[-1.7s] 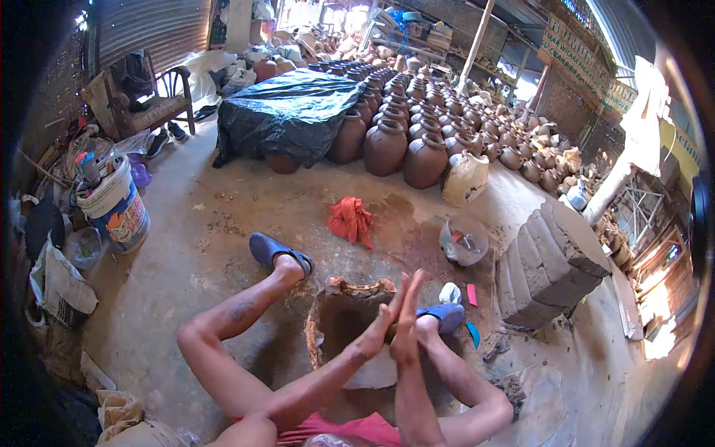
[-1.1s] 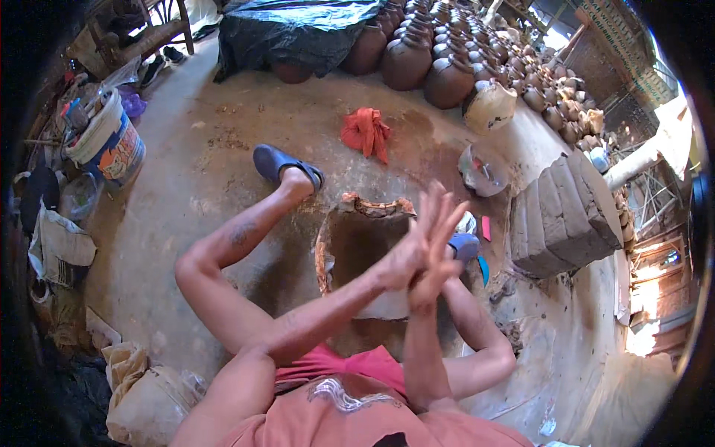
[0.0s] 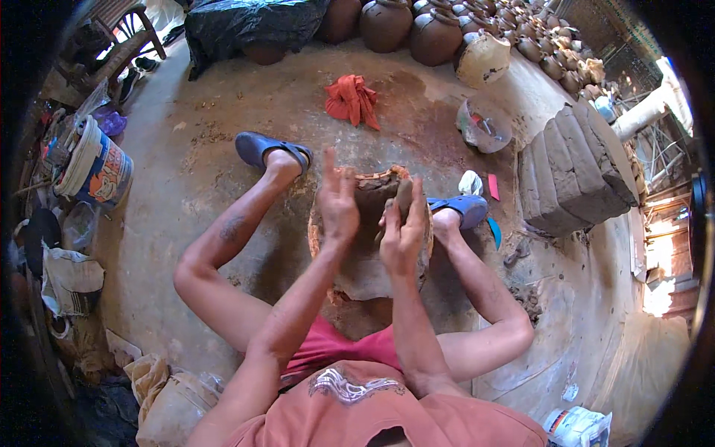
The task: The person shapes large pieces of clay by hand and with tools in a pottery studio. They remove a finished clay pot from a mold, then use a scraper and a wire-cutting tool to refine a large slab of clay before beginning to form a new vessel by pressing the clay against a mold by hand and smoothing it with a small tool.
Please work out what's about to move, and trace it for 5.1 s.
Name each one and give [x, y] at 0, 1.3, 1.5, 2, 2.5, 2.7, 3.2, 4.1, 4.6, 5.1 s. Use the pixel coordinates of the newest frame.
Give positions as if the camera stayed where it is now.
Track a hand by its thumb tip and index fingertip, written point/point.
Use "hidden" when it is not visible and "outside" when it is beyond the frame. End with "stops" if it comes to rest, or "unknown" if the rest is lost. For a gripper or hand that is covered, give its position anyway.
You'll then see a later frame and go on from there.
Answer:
rolled clay coil: [401, 203] [363, 185] [364, 184] [362, 183] [364, 179] [369, 181] [377, 181] [373, 184] [367, 183] [367, 183]
left hand: [343, 171]/[321, 148] [318, 190]/[319, 189] [316, 190]/[319, 189] [323, 193]/[323, 189] [324, 191]/[322, 190] [327, 192]/[325, 190] [328, 190]/[325, 189] [328, 192]/[327, 190] [324, 194]/[323, 189] [315, 192]/[321, 190]
right hand: [389, 202]/[407, 178] [368, 194]/[356, 179] [368, 192]/[357, 177] [374, 191]/[368, 178] [376, 188]/[379, 180] [382, 183]/[382, 176] [390, 168]/[393, 154] [392, 172]/[408, 171] [389, 201]/[395, 165] [345, 206]/[355, 175]

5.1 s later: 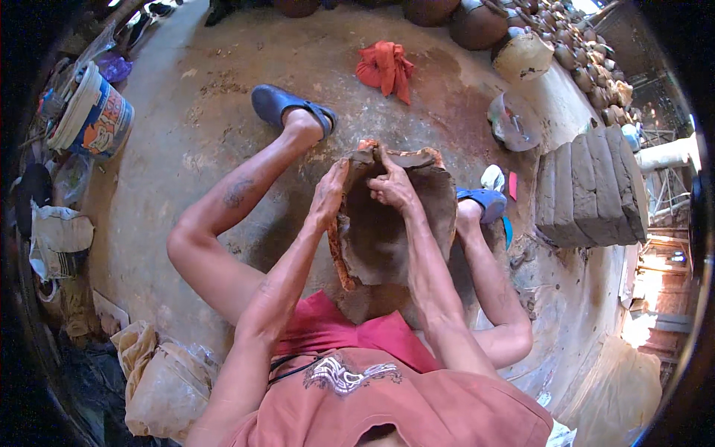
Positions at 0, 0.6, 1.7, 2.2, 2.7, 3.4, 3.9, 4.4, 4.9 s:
clay-lined pot mold half: [393, 218] [405, 223] [399, 221] [378, 221] [355, 235] [370, 241] [392, 220] [407, 221] [405, 220]
blue plastic scraper: [507, 230] [507, 230] [507, 230] [507, 230] [554, 163] [548, 111] [424, 159] [387, 173] [378, 181]
left hand: [350, 160]/[354, 157] [350, 193]/[349, 182] [333, 176]/[352, 170] [312, 180]/[322, 176] [286, 196]/[296, 191] [293, 208]/[307, 205] [331, 186]/[345, 181] [344, 184]/[355, 179] [340, 187]/[349, 179]
right hand: [379, 180]/[393, 147] [420, 176]/[428, 174] [562, 228]/[557, 231] [519, 252]/[528, 249] [549, 175]/[550, 172] [541, 116]/[544, 115] [431, 180]/[434, 158] [392, 185]/[393, 174] [383, 192]/[378, 177]

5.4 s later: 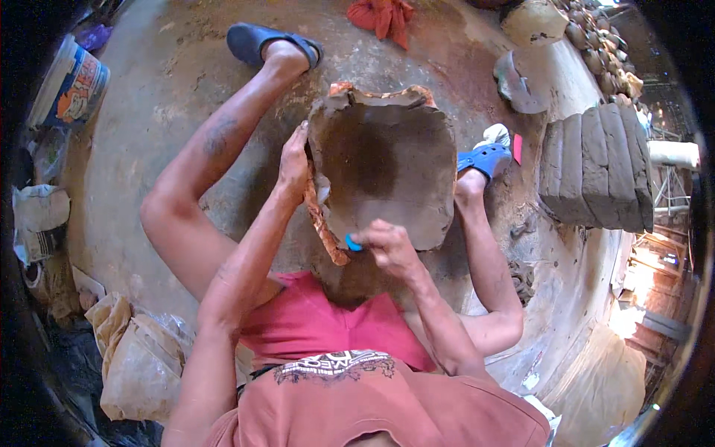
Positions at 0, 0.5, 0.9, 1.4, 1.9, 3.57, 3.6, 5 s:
clay-lined pot mold half: [381, 172] [377, 173] [372, 171] [377, 177] [380, 170] [396, 168] stops
blue plastic scraper: [353, 241] [328, 155] [363, 237] [337, 152] [382, 176] [384, 231] [390, 203] [400, 218]
left hand: [302, 126]/[318, 121] [295, 127]/[312, 124] [293, 123]/[308, 120] [301, 127]/[318, 122] [306, 137]/[320, 122] [350, 122]/[351, 111] stops
right hand: [375, 244]/[356, 235] [341, 163]/[330, 148] [384, 229]/[368, 221] [360, 166]/[354, 152] [405, 187]/[392, 176] [422, 231]/[410, 220] [428, 212]/[416, 199] [426, 226]/[421, 223]

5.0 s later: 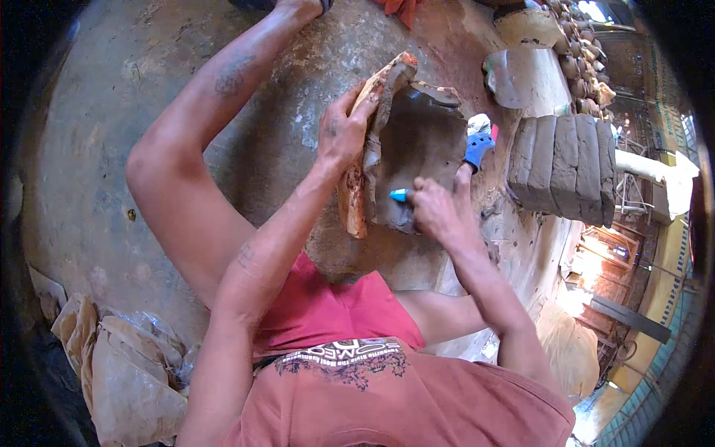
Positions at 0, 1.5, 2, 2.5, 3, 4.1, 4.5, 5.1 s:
clay-lined pot mold half: [407, 150] [376, 149] [372, 146] [374, 146] [374, 146] [374, 146] [366, 142] [369, 147]
blue plastic scraper: [400, 196] [332, 144] [413, 162] [374, 58] [348, 105] [539, 212] [500, 284] [458, 166]
clay trimming: hidden hidden hidden [354, 67] [360, 66] [573, 209] hidden hidden
left hand: [370, 97]/[362, 83] [314, 104]/[327, 90] [310, 81]/[318, 76] [358, 85]/[351, 57] [360, 82]/[360, 53] [557, 141]/[572, 94] [346, 84]/[337, 66] [312, 157]/[267, 132]
right hand: [417, 204]/[411, 200] [354, 158]/[340, 141] [405, 159]/[407, 155] [385, 62]/[383, 57] [357, 104]/[355, 95] [546, 227]/[549, 221] [510, 285]/[510, 284] [463, 176]/[460, 170]

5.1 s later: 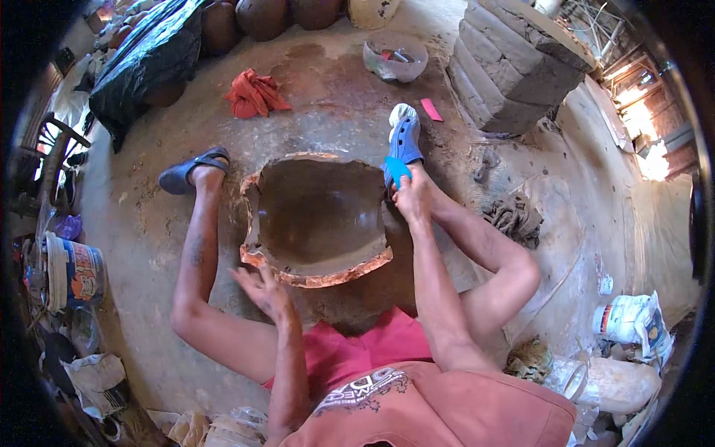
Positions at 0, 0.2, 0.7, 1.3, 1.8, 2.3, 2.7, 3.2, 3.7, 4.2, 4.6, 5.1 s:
clay-lined pot mold half: [318, 220] [314, 221] [314, 221] [319, 218] [310, 218] [310, 218] [310, 218] [325, 223] [296, 212] stops
blue plastic scraper: [397, 172] [394, 181] [377, 195] [326, 195] [286, 195] [238, 199] [507, 148] [552, 231] [427, 175] [300, 251] [311, 237] [345, 246]
clay trimming: hidden hidden [370, 178] [345, 114] [218, 191] [194, 217] [471, 168] hidden hidden hidden hidden hidden
left hand: [262, 262]/[235, 264] [298, 206]/[276, 181] [368, 183]/[374, 171] [340, 124]/[341, 114] [176, 184]/[193, 168] [193, 209]/[201, 195] [405, 239]/[396, 158] [277, 273]/[289, 258] [234, 175]/[255, 170] [274, 275]/[272, 273] [331, 259]/[331, 259] [334, 265]/[333, 262]
right hand: [405, 176]/[404, 173] [399, 180]/[399, 176] [368, 191]/[367, 194] [287, 192]/[291, 194] [273, 194]/[276, 200] [242, 207]/[247, 205] [514, 168]/[509, 163] [553, 233]/[556, 236] [426, 191]/[428, 195] [281, 271]/[279, 268] [297, 261]/[293, 255] [319, 269]/[322, 261]

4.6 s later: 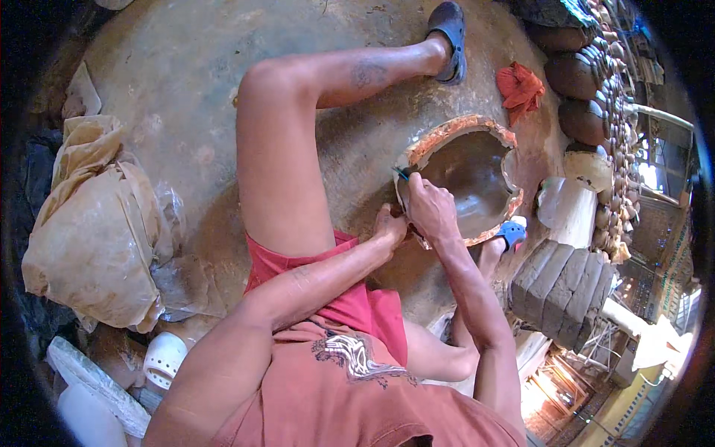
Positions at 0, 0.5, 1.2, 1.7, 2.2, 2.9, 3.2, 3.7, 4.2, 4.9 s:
clay-lined pot mold half: [460, 181] [460, 181] [460, 181] [460, 181] [460, 181] [460, 181] [460, 181] [465, 157] [488, 46] [503, 39]
blue plastic scraper: [402, 174] [407, 213] [497, 260] [512, 292] [503, 263] stops
thin clay strip: [397, 209] [387, 209] [437, 280] [545, 324] hidden hidden hidden hidden hidden hidden
left hand: [409, 215]/[401, 209] [405, 221]/[403, 216] [429, 294]/[430, 288] [547, 326]/[554, 317] [602, 155]/[600, 128] [479, 93]/[485, 82] [428, 113]/[419, 95] [425, 132]/[415, 118] [417, 14]/[398, 23] [340, 108]/[293, 99]
right hand: [418, 194]/[422, 189] [419, 221]/[421, 218] [516, 259]/[517, 248] [539, 348]/[544, 338] [495, 359]/[497, 356] [513, 273]/[517, 269] [460, 244]/[452, 248] [462, 208]/[454, 213] [509, 84]/[491, 88] [461, 370]/[443, 382]

